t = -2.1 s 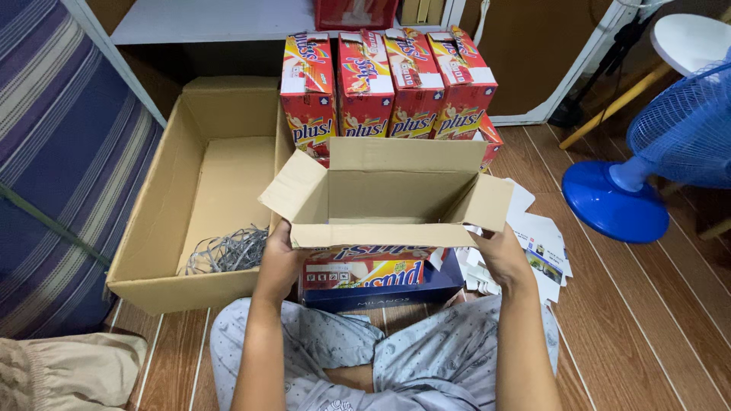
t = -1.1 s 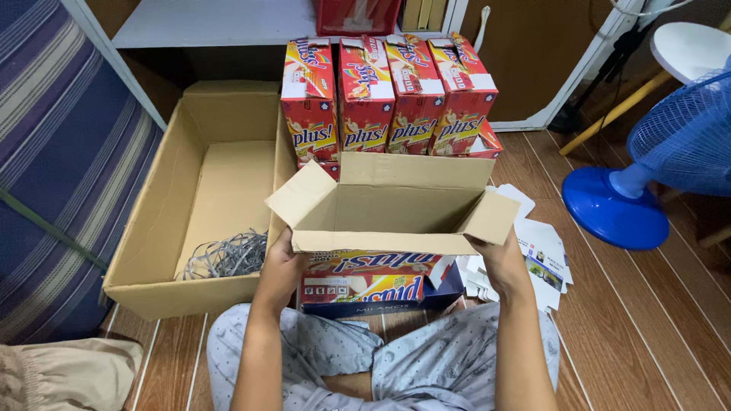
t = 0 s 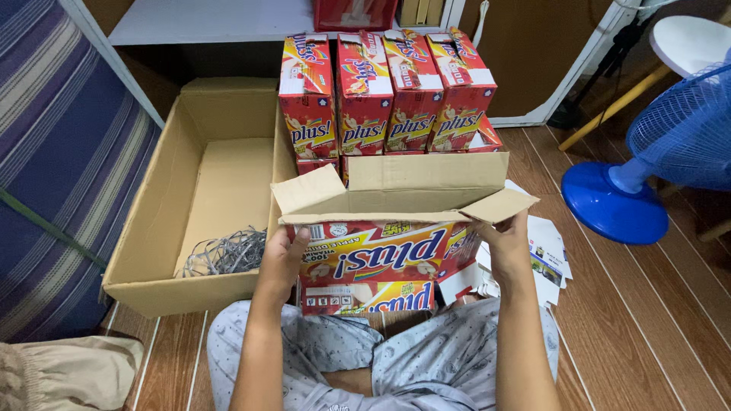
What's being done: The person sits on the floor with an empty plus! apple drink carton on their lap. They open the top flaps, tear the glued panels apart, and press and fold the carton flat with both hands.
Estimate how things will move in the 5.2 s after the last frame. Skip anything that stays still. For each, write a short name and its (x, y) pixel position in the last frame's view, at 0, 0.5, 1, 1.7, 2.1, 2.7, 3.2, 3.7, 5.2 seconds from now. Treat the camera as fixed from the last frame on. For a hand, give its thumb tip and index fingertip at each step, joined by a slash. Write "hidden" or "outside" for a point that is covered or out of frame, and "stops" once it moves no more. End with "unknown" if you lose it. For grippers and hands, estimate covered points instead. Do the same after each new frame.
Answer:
left hand: (306, 229)/(311, 225) (303, 223)/(311, 221) (300, 220)/(306, 219) (305, 220)/(310, 218) (308, 211)/(310, 210) (299, 212)/(309, 203) (319, 220)/(312, 203) (322, 220)/(304, 196) (330, 214)/(263, 205)
right hand: (473, 222)/(495, 192) (469, 213)/(495, 198) (461, 213)/(492, 193) (440, 231)/(478, 189) (442, 228)/(472, 185) (466, 224)/(463, 196) (488, 228)/(468, 205) (501, 222)/(480, 205) (473, 210)/(462, 209)

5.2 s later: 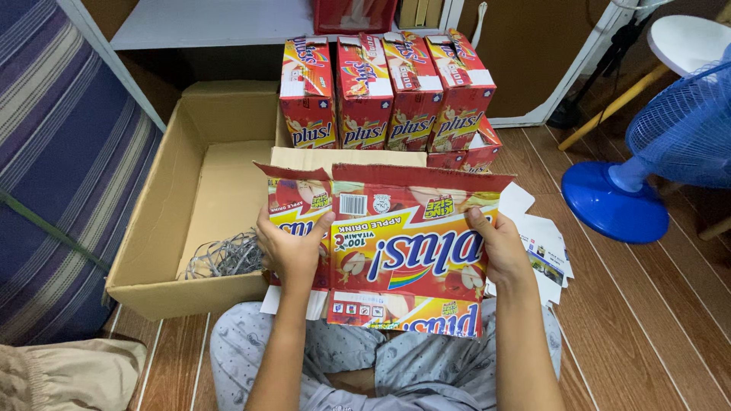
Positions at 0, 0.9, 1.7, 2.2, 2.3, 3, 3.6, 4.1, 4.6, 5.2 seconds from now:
red plus! apple drink carton: (385, 245) (386, 219) (394, 173) (396, 164) (396, 161) (390, 158) (381, 161) (375, 175) (390, 192) (388, 193)
left hand: (331, 216)/(265, 207) (338, 220)/(290, 194) (364, 230)/(361, 218) (371, 238)/(358, 222) (372, 240)/(358, 222) (359, 239)/(353, 223) (342, 237)/(339, 226) (328, 234)/(326, 219) (333, 242)/(332, 231) (321, 223)/(331, 230)
right hand: (474, 211)/(463, 209) (477, 209)/(467, 204) (479, 210)/(456, 200) (479, 212)/(454, 200) (479, 212)/(454, 199) (470, 216)/(450, 203) (472, 222)/(462, 210) (469, 235)/(464, 215) (467, 219)/(454, 227) (461, 212)/(454, 221)

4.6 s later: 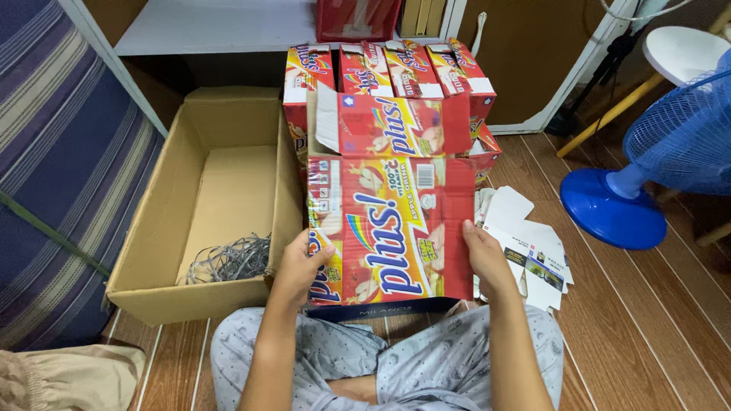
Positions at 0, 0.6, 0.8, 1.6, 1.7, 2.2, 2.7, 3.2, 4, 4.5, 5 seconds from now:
red plus! apple drink carton: (389, 198) (388, 199) (388, 197) (389, 202) (389, 203) (398, 193) (411, 175) (410, 173) (368, 182) (362, 197) (360, 199)
left hand: (333, 247)/(332, 236) (321, 229)/(331, 235) (319, 227)/(328, 236) (318, 232)/(315, 247) (319, 234)/(315, 246) (329, 242)/(319, 238) (350, 256)/(347, 252) (346, 246)/(342, 232) (271, 216)/(277, 209) (262, 211)/(268, 203) (259, 209)/(265, 208)
right hand: (467, 224)/(454, 232) (461, 217)/(453, 227) (461, 218)/(454, 227) (462, 218)/(461, 236) (461, 219)/(461, 235) (468, 219)/(468, 236) (475, 215)/(470, 231) (462, 225)/(449, 224) (494, 218)/(475, 203) (493, 224)/(476, 212) (473, 241)/(468, 223)

